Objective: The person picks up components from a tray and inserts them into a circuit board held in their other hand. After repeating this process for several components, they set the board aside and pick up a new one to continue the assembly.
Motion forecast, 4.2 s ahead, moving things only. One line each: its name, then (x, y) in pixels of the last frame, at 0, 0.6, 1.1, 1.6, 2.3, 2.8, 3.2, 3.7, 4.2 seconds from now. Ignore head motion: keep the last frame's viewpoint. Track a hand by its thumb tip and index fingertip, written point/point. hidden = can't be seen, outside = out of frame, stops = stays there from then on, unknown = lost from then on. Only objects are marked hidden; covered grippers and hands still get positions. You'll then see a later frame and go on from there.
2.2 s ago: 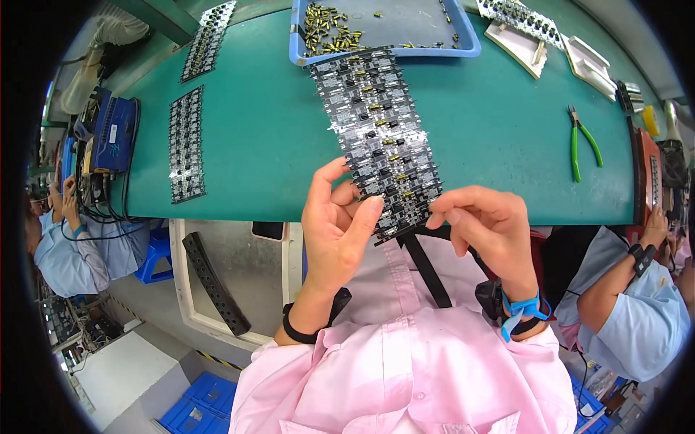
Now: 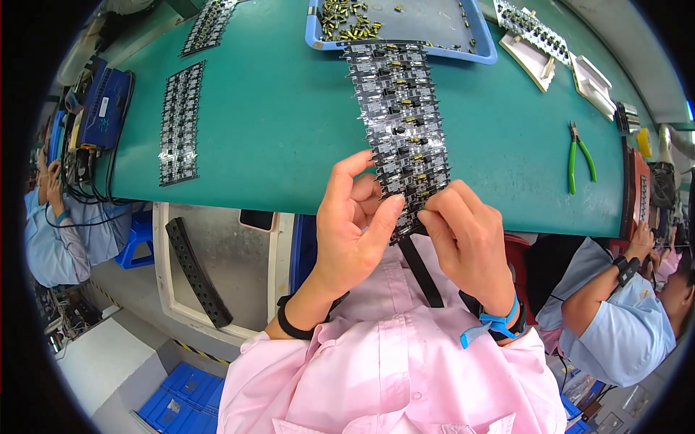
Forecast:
black circuit board panel: (404, 136) (381, 132) (376, 141) (417, 230) (364, 315) (409, 177) (353, 138) (342, 127) (383, 149)
left hand: (399, 202)/(377, 151) (382, 197)/(355, 149) (369, 200)/(349, 150) (359, 238)/(377, 199) (363, 281)/(382, 274) (319, 189)/(351, 184) (314, 149)/(320, 141) (303, 136)/(312, 129) (348, 173)/(349, 156)
right hand: (431, 214)/(439, 213) (423, 203)/(433, 185) (447, 204)/(438, 193) (537, 165)/(518, 153) (438, 306)/(435, 302) (482, 233)/(474, 231) (474, 70)/(481, 81) outside (466, 25)/(463, 28)

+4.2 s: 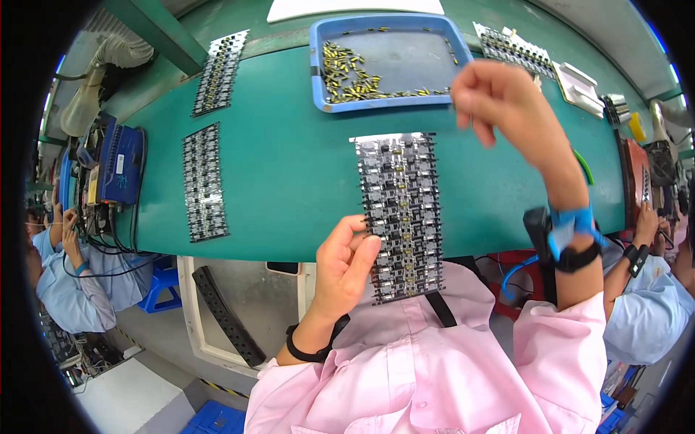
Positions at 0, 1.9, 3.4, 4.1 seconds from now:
black circuit board panel: (402, 217) (464, 263) (453, 269) (457, 266)
small black and yellow capacitor: (450, 90) (483, 204) hidden (462, 205)
left hand: (376, 240)/(375, 225) (444, 271)/(438, 261) (436, 276)/(430, 264) (433, 273)/(426, 262)
right hand: (461, 103)/(458, 104) (496, 206)/(496, 203) unknown

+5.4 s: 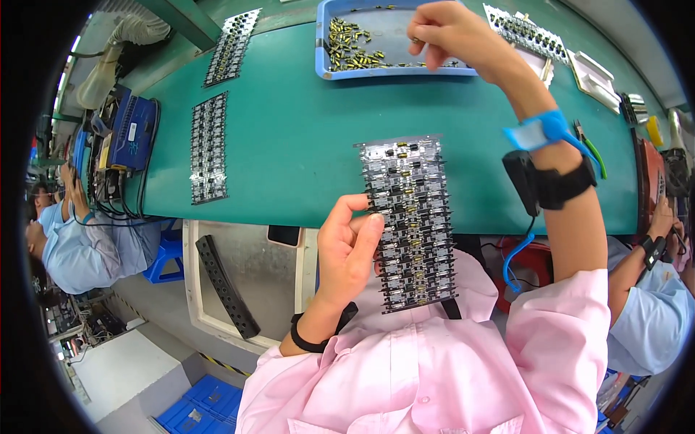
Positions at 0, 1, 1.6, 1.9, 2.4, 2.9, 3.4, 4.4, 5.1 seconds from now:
black circuit board panel: (409, 222) (442, 223) (448, 225) (447, 223) (442, 221) (443, 218) (444, 216) (443, 210) (388, 207)
small black and yellow capacitor: (415, 40) (480, 160) (470, 167) (464, 166) (452, 162) (451, 162) (450, 159) hidden hidden
left hand: (378, 216)/(378, 205) (418, 215)/(416, 207) (425, 216)/(425, 207) (426, 218)/(423, 209) (423, 223)/(416, 210) unknown
right hand: (418, 27)/(418, 40) (486, 162)/(479, 157) (478, 169)/(475, 168) (471, 166)/(475, 172) (460, 161)/(468, 171) (459, 162)/(468, 170) (457, 162)/(468, 165) (445, 148)/(451, 144) (379, 45)/(379, 43)

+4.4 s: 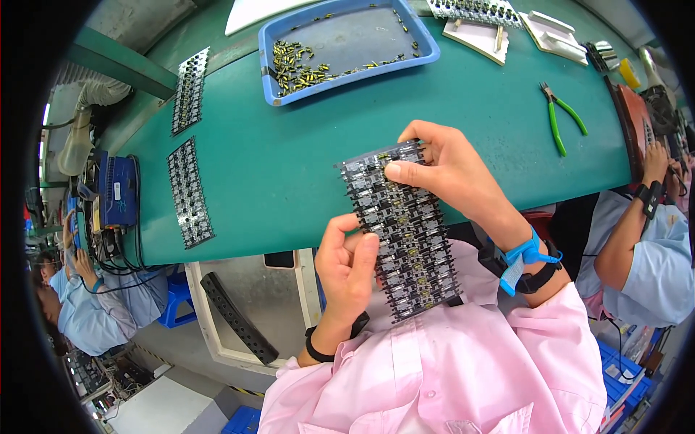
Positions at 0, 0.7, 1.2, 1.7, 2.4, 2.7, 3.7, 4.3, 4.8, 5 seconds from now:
black circuit board panel: (400, 230) (347, 236) (365, 250) (415, 234) (407, 232) (409, 231) (409, 238) (404, 240) (400, 237) (392, 235)
small black and yellow capacitor: hidden hidden (315, 58) (418, 160) (422, 187) (418, 195) (406, 200) (400, 205) hidden hidden
left hand: (371, 232)/(366, 217) (310, 239)/(306, 225) (328, 249)/(323, 235) (385, 234)/(381, 222) (386, 236)/(382, 226) (386, 239)/(383, 231) (392, 245)/(385, 236) (387, 247)/(381, 236) (382, 244)/(377, 231) (375, 240)/(371, 224)
right hand: (390, 168)/(399, 161) (319, 72)/(318, 70) (319, 53)/(321, 54) (444, 155)/(423, 152) (430, 184)/(427, 187) (425, 191)/(427, 196) (413, 198)/(424, 205) (409, 197)/(416, 184) (397, 198)/(406, 154) (389, 192)/(398, 147)

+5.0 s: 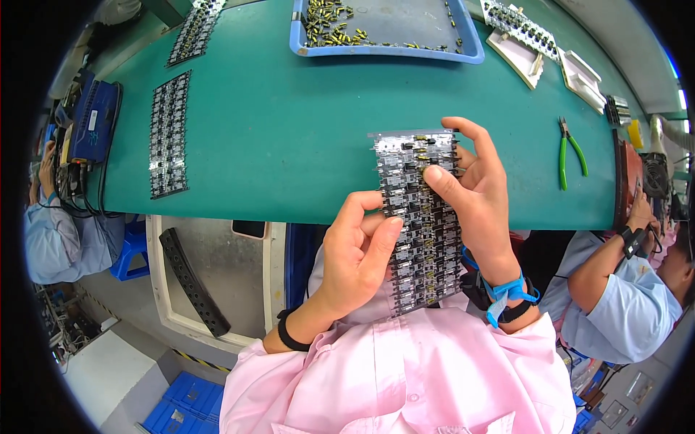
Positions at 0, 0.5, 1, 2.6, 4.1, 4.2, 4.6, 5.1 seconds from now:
black circuit board panel: (419, 220) (334, 173) (333, 183) hidden hidden (401, 215) (398, 214) (394, 212)
small black and yellow capacitor: hidden hidden hidden (420, 186) (408, 189) (407, 188) (403, 189) (400, 183)
left hand: (399, 223)/(393, 203) (300, 179)/(295, 158) (292, 183)/(286, 164) unknown
right hand: (430, 169)/(443, 123) (381, 38)/(379, 30) (350, 15)/(346, 13) (431, 191)/(436, 188) (420, 193)/(423, 190) (418, 193)/(421, 190) (417, 192)/(417, 189) (423, 175)/(440, 148)

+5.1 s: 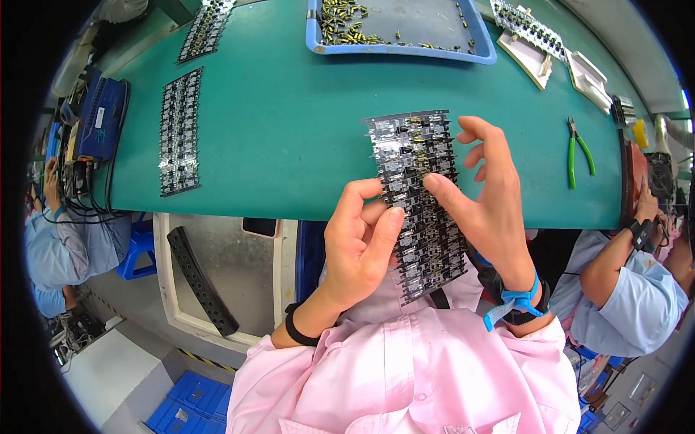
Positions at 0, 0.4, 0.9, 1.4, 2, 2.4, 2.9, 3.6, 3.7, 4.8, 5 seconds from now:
black circuit board panel: (419, 204) (421, 195) (382, 169) (371, 174) (379, 181) (440, 193) (443, 193) (432, 198) (430, 199) (425, 203) (424, 202)
small black and yellow capacitor: hidden hidden hidden hidden hidden (499, 186) (455, 185) (441, 193) (439, 192) hidden hidden
left hand: (401, 211)/(393, 190) (399, 204)/(389, 180) (344, 171)/(328, 141) (331, 180)/(324, 150) (340, 187)/(329, 155) (417, 200)/(404, 169) (425, 212)/(412, 180) (417, 216)/(404, 184) stops
right hand: (447, 168)/(463, 141) (428, 165)/(429, 148) (410, 86)/(416, 98) (409, 19)/(411, 18) (443, 5)/(440, 9) (506, 184)/(499, 184) (468, 191)/(469, 185) (451, 195)/(458, 195) (449, 195)/(456, 195) unknown

